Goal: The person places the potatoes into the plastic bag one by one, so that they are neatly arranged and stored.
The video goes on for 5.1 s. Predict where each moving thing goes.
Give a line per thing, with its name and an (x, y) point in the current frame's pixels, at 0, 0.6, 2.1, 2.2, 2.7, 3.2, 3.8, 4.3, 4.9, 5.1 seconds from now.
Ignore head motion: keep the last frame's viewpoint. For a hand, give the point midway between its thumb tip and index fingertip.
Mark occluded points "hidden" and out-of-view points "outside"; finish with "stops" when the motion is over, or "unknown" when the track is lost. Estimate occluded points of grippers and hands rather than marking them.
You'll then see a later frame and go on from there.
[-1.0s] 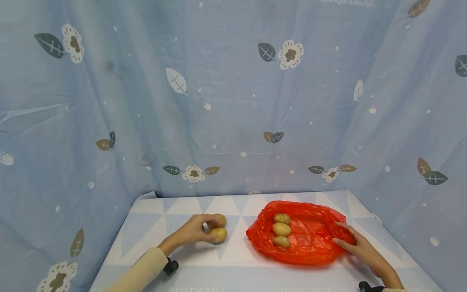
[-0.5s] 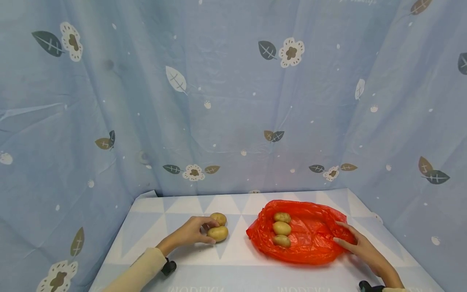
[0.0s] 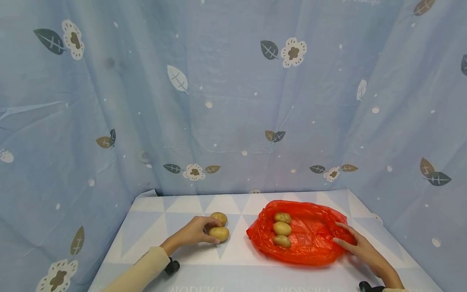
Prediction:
oval yellow potato: (219, 234) (220, 234) (240, 222) (242, 221) (256, 219) (267, 217) (284, 217) (296, 220) (301, 224) (303, 224)
left hand: (218, 235) (220, 235) (240, 225) (242, 225) (256, 221) (268, 219) (284, 220) (296, 223) (302, 226) (304, 226)

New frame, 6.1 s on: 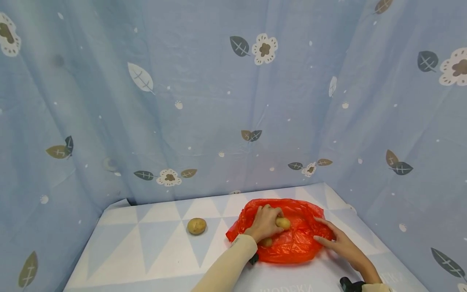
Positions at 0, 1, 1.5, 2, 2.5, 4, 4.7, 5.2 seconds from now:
left hand: (283, 224) (274, 207) (249, 205) (233, 208) (212, 215) (194, 226) stops

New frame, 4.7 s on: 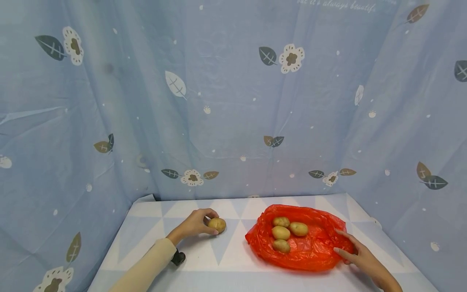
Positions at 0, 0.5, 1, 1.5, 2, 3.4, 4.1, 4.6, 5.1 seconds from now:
round yellow-brown potato: (217, 225) (217, 226) (218, 227) (220, 223) (225, 218) (257, 220) (278, 224) (290, 232) (297, 236)
left hand: (216, 227) (217, 228) (218, 229) (221, 224) (226, 220) (258, 222) (279, 227) (291, 236) (300, 238)

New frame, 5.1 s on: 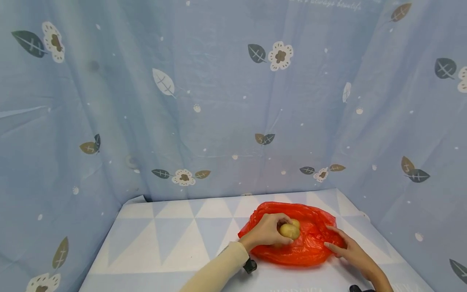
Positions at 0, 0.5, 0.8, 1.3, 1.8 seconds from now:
left hand: (292, 234) (295, 237) (297, 239) (296, 235) (285, 226)

